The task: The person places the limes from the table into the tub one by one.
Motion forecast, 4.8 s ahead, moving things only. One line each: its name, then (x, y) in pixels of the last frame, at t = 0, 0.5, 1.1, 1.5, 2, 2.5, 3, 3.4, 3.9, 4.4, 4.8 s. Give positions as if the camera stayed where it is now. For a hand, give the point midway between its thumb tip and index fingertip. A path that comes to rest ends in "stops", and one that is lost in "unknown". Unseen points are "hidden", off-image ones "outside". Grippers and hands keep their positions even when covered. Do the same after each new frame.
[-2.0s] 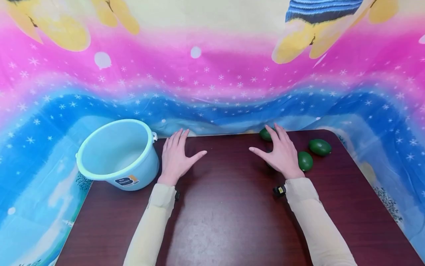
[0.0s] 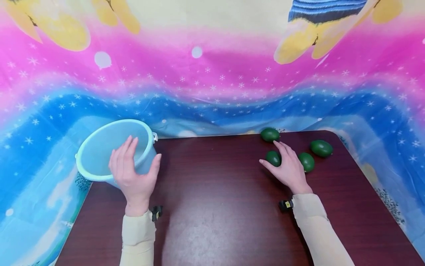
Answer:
light blue plastic bucket: (119, 155) (119, 155) (120, 155) (121, 155) (119, 155) (123, 153) (133, 150) (142, 149) (157, 149) (170, 150) (179, 149)
green lime: (274, 158) (274, 158) (276, 160) (275, 159) (275, 157) (278, 148) stops
left hand: (148, 146) (103, 152) (90, 163) (91, 165) (89, 167) (92, 164) (104, 160) (113, 157) (129, 153) (141, 152) (151, 150)
right hand: (271, 151) (272, 154) (275, 158) (275, 157) (277, 156) (280, 146) stops

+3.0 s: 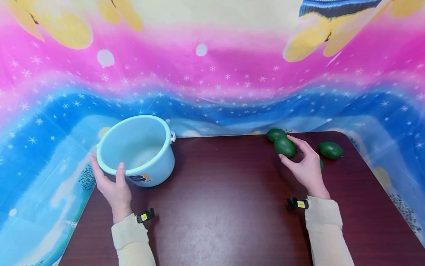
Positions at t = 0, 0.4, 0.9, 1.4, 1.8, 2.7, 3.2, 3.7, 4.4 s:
light blue plastic bucket: (136, 151) (145, 150) (160, 150) (174, 151) (183, 150) (199, 153) (207, 155) (213, 156) (222, 159)
left hand: (106, 161) (115, 157) (132, 154) (144, 152) (154, 151) (170, 152) (179, 153) (189, 159) (204, 171)

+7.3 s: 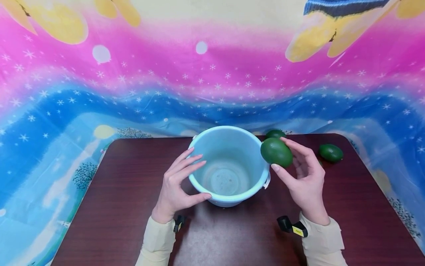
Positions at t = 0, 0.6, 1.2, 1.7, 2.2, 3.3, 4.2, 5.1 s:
green lime: (276, 152) (264, 159) (261, 161) (259, 163) (221, 175) stops
right hand: (284, 154) (270, 161) (267, 164) (264, 166) (265, 167) (273, 162) (300, 152) (320, 145)

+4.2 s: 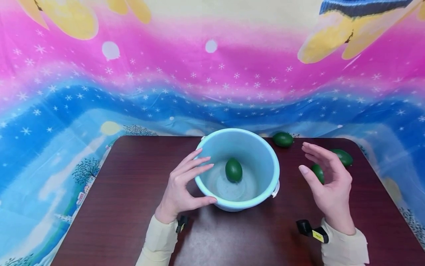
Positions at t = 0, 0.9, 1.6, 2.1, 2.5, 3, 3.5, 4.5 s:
right hand: (309, 156) (330, 150) (335, 149) (340, 150) (342, 149) (331, 155) (329, 157) (325, 157)

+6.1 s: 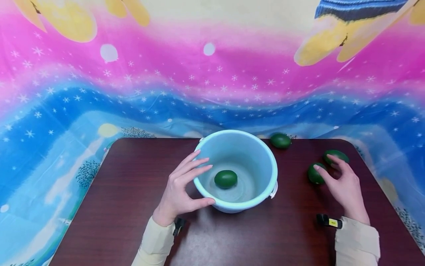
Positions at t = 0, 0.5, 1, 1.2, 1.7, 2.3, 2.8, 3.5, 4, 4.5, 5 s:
green lime: (317, 174) (317, 174) (317, 173) (318, 173) (316, 172) (317, 172) (316, 172) (317, 170) (317, 166) (318, 163) (317, 161)
right hand: (327, 161) (324, 165) (321, 167) (321, 168) (318, 167) (318, 167) (318, 167) (318, 165) (319, 163) (320, 160) (318, 159)

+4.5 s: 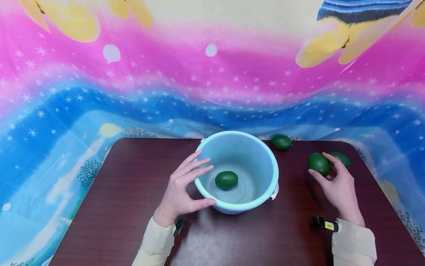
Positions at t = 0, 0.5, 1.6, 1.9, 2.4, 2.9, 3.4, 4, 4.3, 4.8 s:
green lime: (319, 164) (318, 163) (311, 161) (311, 160) (308, 159) (306, 156) (305, 156) (299, 159) stops
right hand: (321, 162) (319, 161) (313, 159) (312, 159) (309, 158) (308, 156) (307, 158) (303, 161) stops

